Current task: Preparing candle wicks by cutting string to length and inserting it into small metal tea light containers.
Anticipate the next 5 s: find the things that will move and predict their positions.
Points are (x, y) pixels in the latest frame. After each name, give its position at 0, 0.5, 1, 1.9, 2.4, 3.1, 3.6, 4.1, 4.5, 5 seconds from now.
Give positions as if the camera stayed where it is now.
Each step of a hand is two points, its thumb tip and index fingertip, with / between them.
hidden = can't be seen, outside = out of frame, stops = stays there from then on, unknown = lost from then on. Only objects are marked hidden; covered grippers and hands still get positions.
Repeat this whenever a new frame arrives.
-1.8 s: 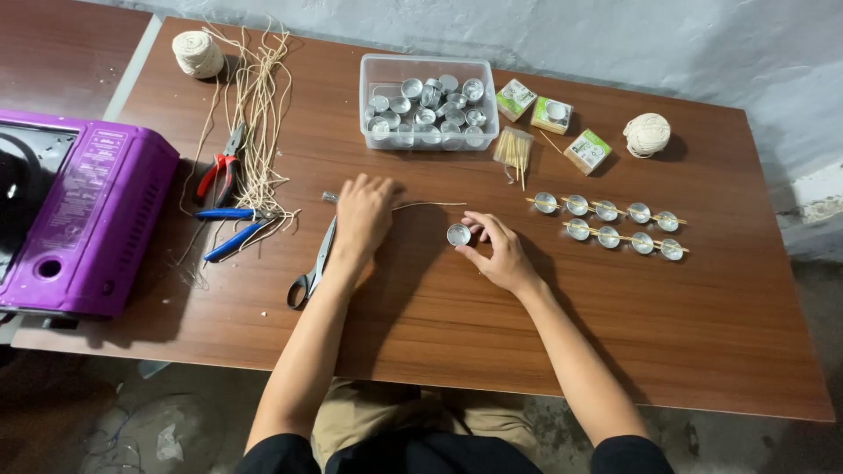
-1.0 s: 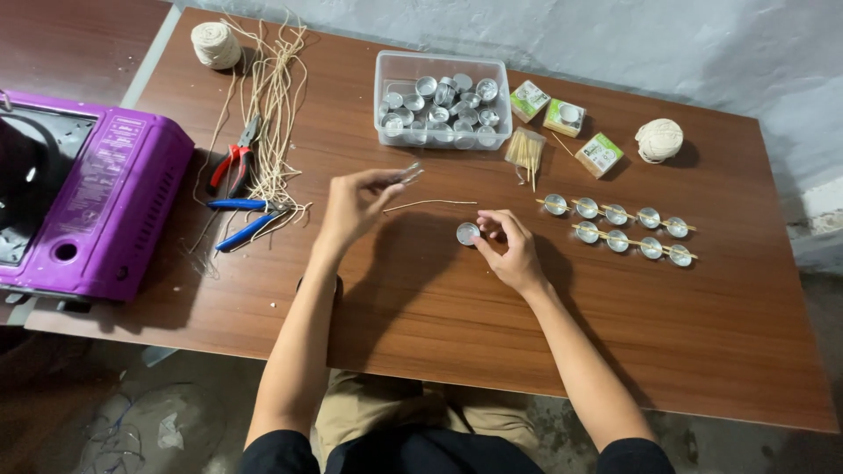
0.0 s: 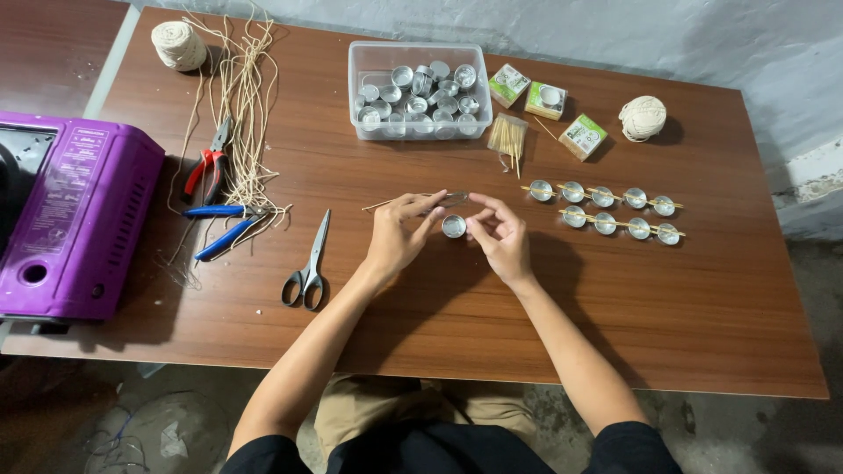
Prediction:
black-handled scissors: (311, 267) (311, 267) (311, 267) (338, 272) (413, 268) (460, 295) (484, 283) (470, 234) (463, 230) (461, 230)
small plastic packet of wire: (448, 200) (442, 212) (442, 212) (340, 189) (358, 178) (394, 174) (393, 178) (423, 202) stops
left hand: (444, 211)/(449, 192) (433, 220)/(445, 209) (435, 220)/(444, 209) (341, 200)/(335, 176) (356, 177)/(360, 163) (395, 173)/(400, 160) (396, 179)/(400, 164) (433, 210)/(434, 193) (433, 213)/(437, 202) (432, 214)/(436, 202)
right hand: (467, 223)/(471, 197) (495, 223)/(473, 206) (483, 223)/(480, 202) (341, 304)/(345, 288) (434, 298)/(430, 284) (484, 312)/(481, 293) (502, 312)/(493, 283) (479, 248)/(448, 244) (461, 249)/(447, 243) (458, 249)/(446, 249)

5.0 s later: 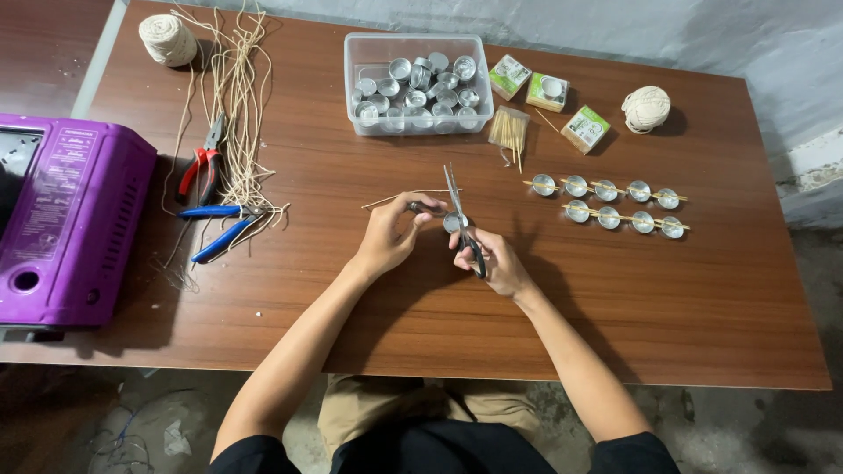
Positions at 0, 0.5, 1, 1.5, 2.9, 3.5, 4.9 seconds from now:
black-handled scissors: (464, 229) (460, 230) (461, 229) (469, 232) (394, 284) stops
small plastic packet of wire: (425, 207) (423, 205) (426, 206) (410, 197) (322, 206) stops
left hand: (434, 214)/(438, 202) (432, 211)/(436, 200) (433, 212)/(438, 198) (415, 201)/(419, 186) (326, 197)/(317, 180) (403, 209)/(395, 197) (400, 209)/(391, 203)
right hand: (461, 250)/(448, 248) (455, 250)/(445, 245) (458, 252)/(446, 246) (477, 252)/(451, 245) (459, 244)/(456, 233) (519, 165)/(532, 167) (512, 158)/(521, 166)

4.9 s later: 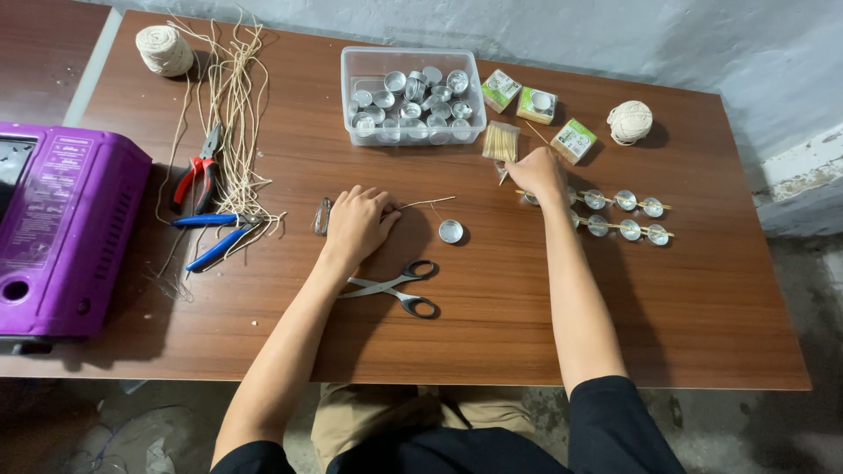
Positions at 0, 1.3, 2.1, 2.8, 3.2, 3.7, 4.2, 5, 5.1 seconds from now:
black-handled scissors: (391, 287) (391, 287) (391, 287) (391, 287) (391, 287) (391, 287) (379, 280) (316, 292) (316, 293)
pair of wooden toothpicks: (506, 172) (475, 238) (431, 213) (431, 213) (434, 216) (456, 204) (467, 198) stops
left hand: (397, 216)/(387, 210) (412, 220)/(403, 209) (443, 222)/(429, 201) (442, 221)/(427, 194) (449, 231)/(438, 201) (421, 301)/(413, 244) (410, 315)/(417, 280) (336, 333)/(332, 321) (340, 332)/(336, 314)
right hand: (505, 166)/(513, 174) (481, 240)/(480, 243) (436, 235)/(429, 235) (440, 245)/(452, 210) (441, 240)/(445, 218) (457, 223)/(462, 208) (466, 217)/(472, 205) stops

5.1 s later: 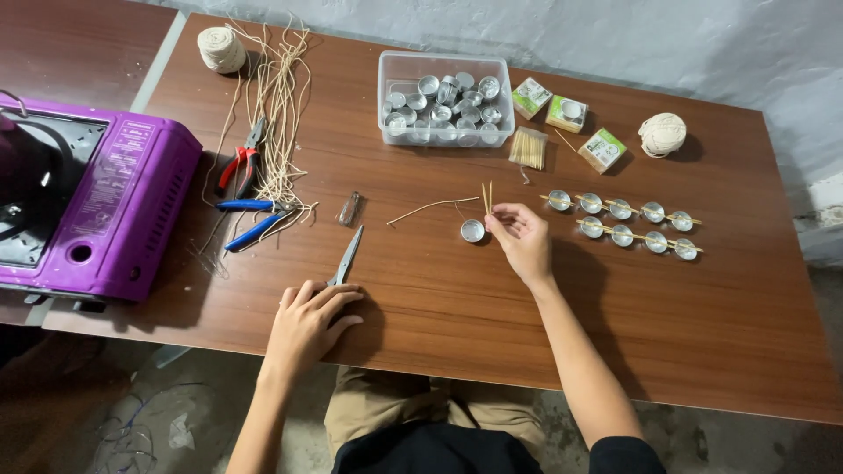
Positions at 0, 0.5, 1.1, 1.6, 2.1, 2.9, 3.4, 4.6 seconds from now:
pair of wooden toothpicks: (487, 199) (455, 212) (441, 202) (444, 200) (487, 206) (489, 216) (488, 217) (491, 224)
short piece of thin wire: (460, 211) hidden hidden (464, 201) (489, 211) hidden hidden hidden
left hand: (359, 316)/(357, 298) (469, 221)/(467, 217) (445, 195)/(447, 193) (449, 194)/(452, 189) (492, 214)/(490, 202) (493, 224)/(493, 214) (487, 217)/(489, 215) (494, 228)/(495, 221)
right hand: (485, 220)/(493, 208) (461, 240)/(474, 220) (469, 213)/(471, 210) (474, 206)/(467, 204) (492, 213)/(491, 205) (490, 223)/(494, 209) stops

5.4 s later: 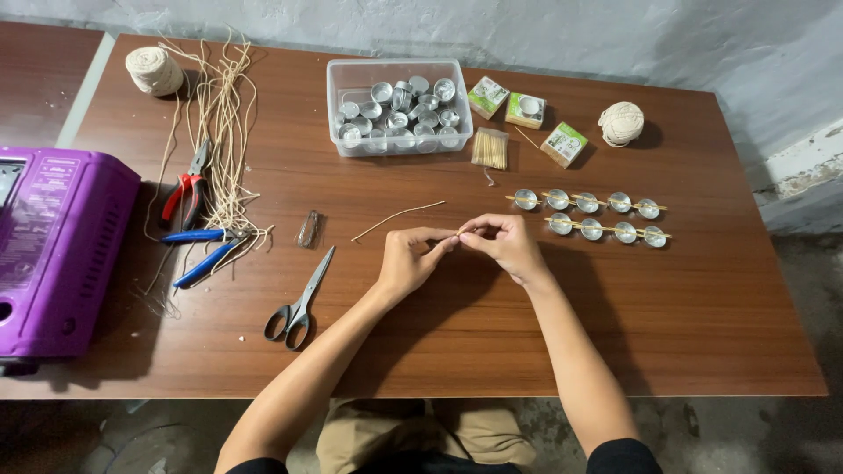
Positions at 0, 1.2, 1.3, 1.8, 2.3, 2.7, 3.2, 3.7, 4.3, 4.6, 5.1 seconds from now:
pair of wooden toothpicks: (457, 234) (452, 247) (453, 248) (460, 243) (458, 239) (460, 239) (457, 236) (461, 242) (458, 242) (460, 246) (462, 269)
left hand: (457, 241)/(460, 231) (454, 245)/(456, 250) (453, 247)/(456, 252) (461, 257)/(464, 241) (454, 246)/(454, 242) (455, 247)/(455, 241) (458, 244)/(460, 239) (458, 250)/(461, 245) (459, 250)/(461, 243) (458, 254)/(461, 250) (459, 274)/(461, 272)
right hand: (454, 241)/(457, 228) (453, 250)/(453, 246) (453, 250)/(456, 249) (464, 244)/(464, 243) (458, 239)/(454, 228) (462, 242)/(461, 239) (460, 236)/(458, 234) (462, 237)/(460, 240) (463, 246)/(461, 244) (461, 248)/(461, 248) (458, 261)/(462, 265)

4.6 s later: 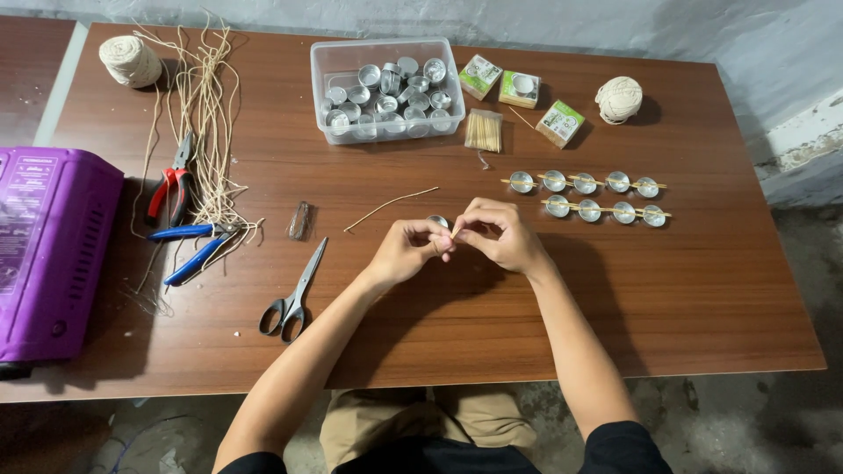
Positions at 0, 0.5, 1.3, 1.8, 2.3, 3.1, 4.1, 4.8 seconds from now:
pair of wooden toothpicks: (454, 233) (457, 256) (441, 231) (444, 235) (441, 253) (439, 221) (442, 258) (438, 237)
left hand: (453, 241)/(455, 236) (454, 262)/(456, 259) (435, 237)/(431, 234) (436, 243)/(438, 242) (434, 261)/(435, 260) (431, 232)/(430, 228) (433, 262)/(432, 259) (431, 245)/(431, 242)
right hand: (455, 235)/(455, 235) (452, 249)/(456, 252) (448, 230)/(448, 231) (448, 232)/(445, 234) (444, 245)/(447, 246) (444, 228)/(442, 228) (440, 252)/(450, 254) (442, 234)/(447, 230)

